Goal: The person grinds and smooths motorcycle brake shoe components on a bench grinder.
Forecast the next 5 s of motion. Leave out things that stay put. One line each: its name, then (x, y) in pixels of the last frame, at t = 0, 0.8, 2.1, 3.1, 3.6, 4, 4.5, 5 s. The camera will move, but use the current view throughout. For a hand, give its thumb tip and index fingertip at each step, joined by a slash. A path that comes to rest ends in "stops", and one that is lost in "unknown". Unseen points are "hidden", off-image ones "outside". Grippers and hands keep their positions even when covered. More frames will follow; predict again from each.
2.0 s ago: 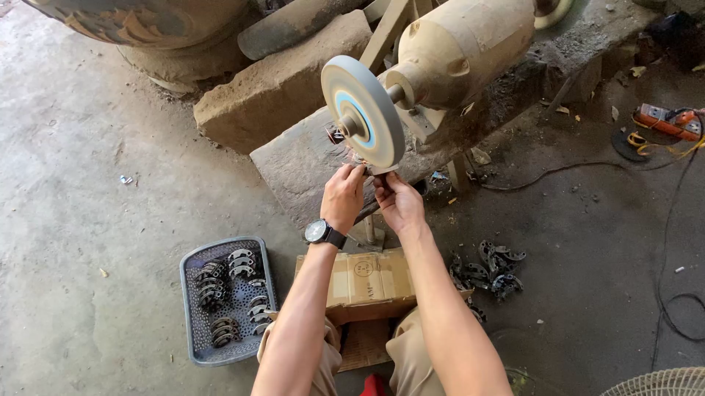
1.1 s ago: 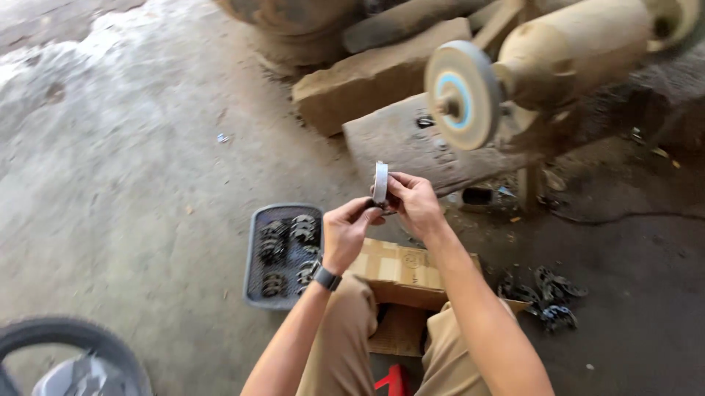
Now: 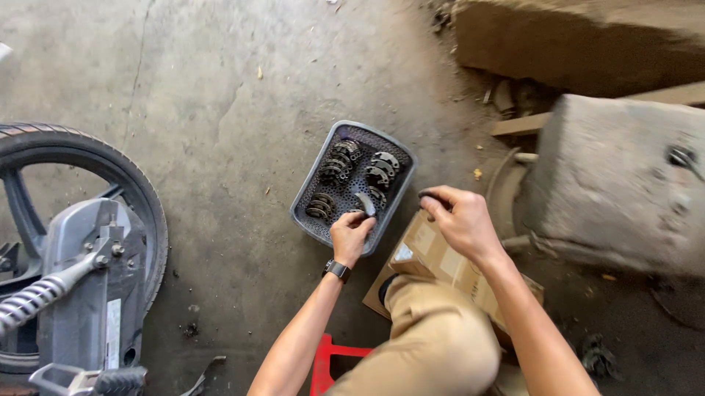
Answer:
curved metal brake shoe: (366, 205) (340, 173) hidden hidden hidden hidden hidden hidden
curved metal brake shoe: hidden hidden (599, 375) outside (660, 315) (634, 235) (617, 214) (611, 214)
left hand: (372, 220)/(368, 215) (343, 172)/(340, 170) (686, 388)/(697, 376) (682, 363)/(664, 356) (660, 321)/(662, 330) (601, 245)/(595, 243) (617, 215)/(617, 207) (617, 210)/(615, 204)
right hand: (425, 201)/(426, 191) (419, 199)/(418, 193) (600, 381)/(601, 383) outside outside/(703, 329) (651, 248)/(642, 237) (617, 222)/(612, 215) (622, 219)/(620, 209)

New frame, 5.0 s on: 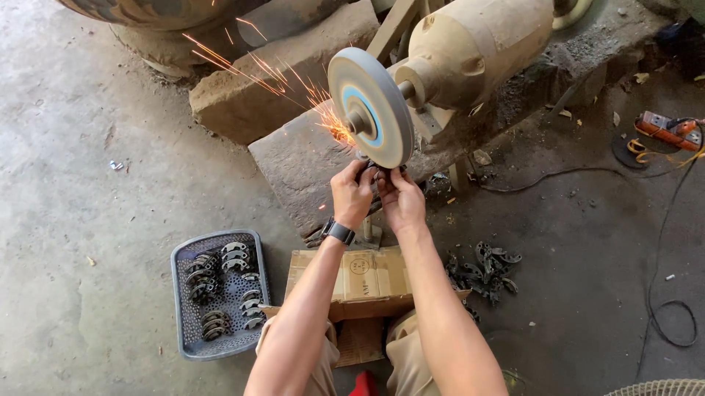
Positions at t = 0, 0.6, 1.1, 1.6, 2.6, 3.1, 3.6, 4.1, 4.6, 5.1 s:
left hand: (371, 169)/(369, 165) (374, 173)/(372, 169) (377, 176)/(375, 173) (379, 175)/(379, 173) (388, 176)/(386, 174) (381, 179)/(377, 171) (359, 185)/(357, 175) (373, 182)/(370, 174) (375, 180)/(373, 170) (376, 176)/(374, 166)
right hand: (397, 168)/(394, 161) (401, 169)/(397, 162) (402, 165)/(398, 156) (404, 167)/(401, 158) (414, 166)/(409, 159) (407, 165)/(402, 156) (385, 175)/(379, 169) (398, 168)/(392, 160) stops

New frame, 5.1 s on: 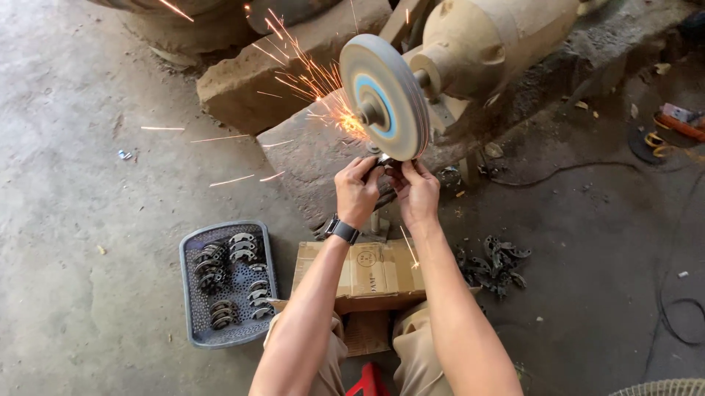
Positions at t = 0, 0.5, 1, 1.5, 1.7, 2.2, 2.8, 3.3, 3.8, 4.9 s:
curved metal brake shoe: (387, 162) (380, 163) (372, 163) (373, 162) (378, 161) (376, 157) (373, 164) (369, 161) (362, 161) (370, 162)
left hand: (379, 169)/(377, 159) (363, 175)/(362, 164) (365, 179)/(362, 169) (367, 176)/(364, 167) (370, 172)/(367, 162) (361, 172)/(358, 165) (367, 182)/(365, 178) (359, 180)/(357, 170) (350, 178)/(346, 169) (359, 175)/(357, 167)
right hand: (406, 160)/(399, 155) (390, 166)/(383, 163) (389, 160)/(383, 155) (391, 159)/(385, 155) (394, 159)/(389, 152) (390, 158)/(385, 151) (388, 162)/(383, 155) (381, 160)/(376, 155) (376, 160)/(371, 155) (386, 164)/(381, 158)

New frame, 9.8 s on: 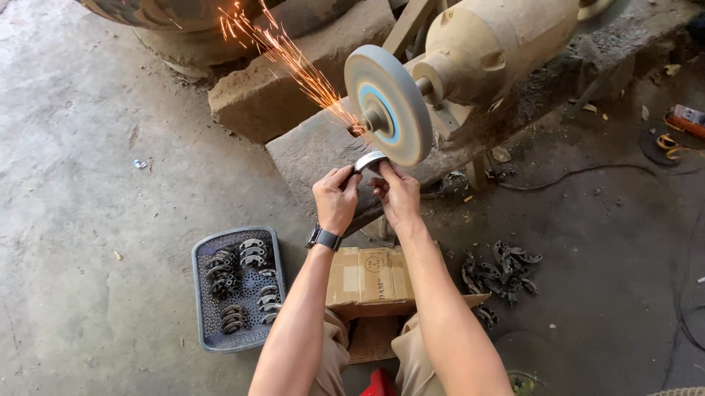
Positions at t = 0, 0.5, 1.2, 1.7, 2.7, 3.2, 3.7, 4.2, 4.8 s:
curved metal brake shoe: (370, 161) (374, 160) (378, 169) (386, 168) (381, 167) (400, 171) (403, 170) (406, 171) (392, 166)
left hand: (359, 175)/(355, 166) (360, 174)/(357, 165) (368, 180)/(367, 171) (381, 180)/(381, 181) (365, 181)/(363, 171) (393, 170)/(396, 173) (398, 169)/(400, 169) (401, 171)/(404, 173) (380, 178)/(381, 174)
right hand: (385, 163)/(379, 158) (387, 164)/(383, 161) (395, 167)/(390, 161) (403, 161)/(397, 156) (394, 168)/(386, 164) (420, 156)/(417, 151) (424, 154)/(420, 149) (425, 156)/(420, 149) (405, 165)/(399, 162)

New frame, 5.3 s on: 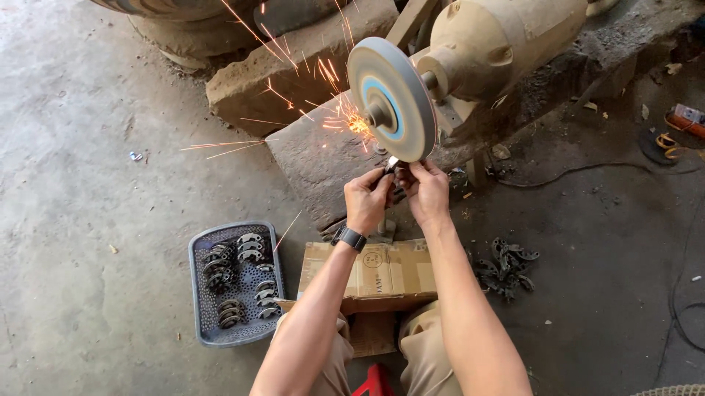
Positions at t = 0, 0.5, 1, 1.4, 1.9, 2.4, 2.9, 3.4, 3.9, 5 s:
curved metal brake shoe: (395, 166) (401, 166) (387, 165) (379, 160) (372, 162) (403, 166) (406, 165) (407, 163) (398, 167) (387, 159)
left hand: (391, 175)/(394, 176) (397, 176)/(401, 174) (378, 174)/(376, 166) (369, 167)/(366, 160) (354, 171)/(352, 163) (394, 168)/(396, 165) (400, 168)/(404, 167) (401, 167)/(400, 161) (391, 173)/(392, 169) (372, 173)/(370, 164)
right hand: (413, 157)/(409, 154) (417, 156)/(413, 148) (404, 163)/(398, 160) (396, 163)/(392, 156) (384, 167)/(377, 164) (423, 156)/(418, 152) (427, 152)/(422, 147) (430, 149)/(425, 144) (416, 157)/(409, 154) (403, 159)/(395, 155)

